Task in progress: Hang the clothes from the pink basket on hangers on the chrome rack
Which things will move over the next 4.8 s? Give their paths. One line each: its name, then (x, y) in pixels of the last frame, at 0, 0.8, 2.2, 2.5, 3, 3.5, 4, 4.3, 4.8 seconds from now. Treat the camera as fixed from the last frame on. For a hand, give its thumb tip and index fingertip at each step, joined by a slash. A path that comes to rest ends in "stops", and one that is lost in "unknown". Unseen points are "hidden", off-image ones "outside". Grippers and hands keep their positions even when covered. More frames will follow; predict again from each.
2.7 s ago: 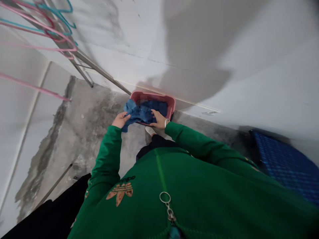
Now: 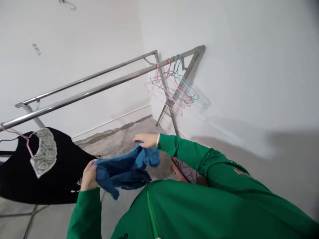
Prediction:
blue ruffled dress: (125, 169) (128, 176) (140, 164) (132, 171) (127, 169) (126, 165) stops
pink hanger: hidden (166, 111) (139, 141) (135, 137) (116, 151) (110, 148) (111, 149) (109, 147) (112, 148)
left hand: (100, 163)/(99, 161) (107, 154)/(106, 155) (125, 151)/(126, 150) (122, 148)/(123, 149) (102, 161)/(104, 159) (97, 161)/(98, 158) (93, 162)/(93, 156) (92, 161)/(92, 154) (98, 159)/(98, 153)
right hand: (140, 143)/(134, 144) (166, 118)/(165, 119) (140, 138)/(141, 136) (141, 161)/(141, 158) (148, 140)/(146, 139) (153, 138)/(146, 132) (155, 137)/(150, 135) (155, 140)/(151, 138) (154, 160)/(150, 161)

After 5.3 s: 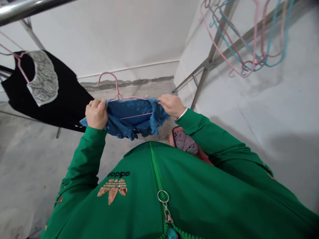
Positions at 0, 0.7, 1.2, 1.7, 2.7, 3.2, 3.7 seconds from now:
blue ruffled dress: (131, 118) (135, 121) (131, 118) (132, 112) (125, 129) (84, 122) (53, 116)
pink hanger: (120, 101) (123, 104) (121, 97) (125, 86) (110, 104) (54, 81) outside
left hand: (105, 105)/(108, 102) (104, 118)/(102, 108) (106, 112)/(110, 113) (95, 111)/(96, 110) (104, 105)/(107, 102) (102, 141)/(106, 140) (95, 152)/(99, 150)
right hand: (157, 102)/(155, 102) (166, 95)/(165, 96) (163, 92)/(162, 91) (171, 82)/(169, 84) (157, 112)/(159, 116) unknown

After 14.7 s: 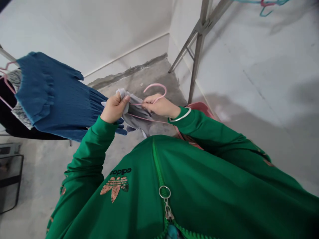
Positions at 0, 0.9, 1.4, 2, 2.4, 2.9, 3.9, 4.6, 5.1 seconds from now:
light grey shirt: (135, 116) (119, 110) (105, 117) (108, 130) (134, 124) (133, 118) (122, 109) (126, 112) (135, 111)
pink hanger: (147, 108) (139, 61) (111, 54) (93, 92) (107, 106) (114, 100) (97, 95) (103, 97) (107, 98)
left hand: (132, 96)/(130, 101) (102, 81)/(103, 80) (71, 93)/(73, 94) (59, 115)/(60, 112) (78, 123)/(78, 120) (87, 117)/(87, 113) (71, 111)/(72, 112) (77, 113)/(79, 113) (79, 114)/(81, 113)
right hand: (142, 105)/(144, 110) (145, 130)/(149, 131) (143, 115)/(146, 112) (167, 122)/(158, 114) (171, 94)/(165, 87) (174, 80)/(170, 73) (162, 102)/(163, 103) unknown

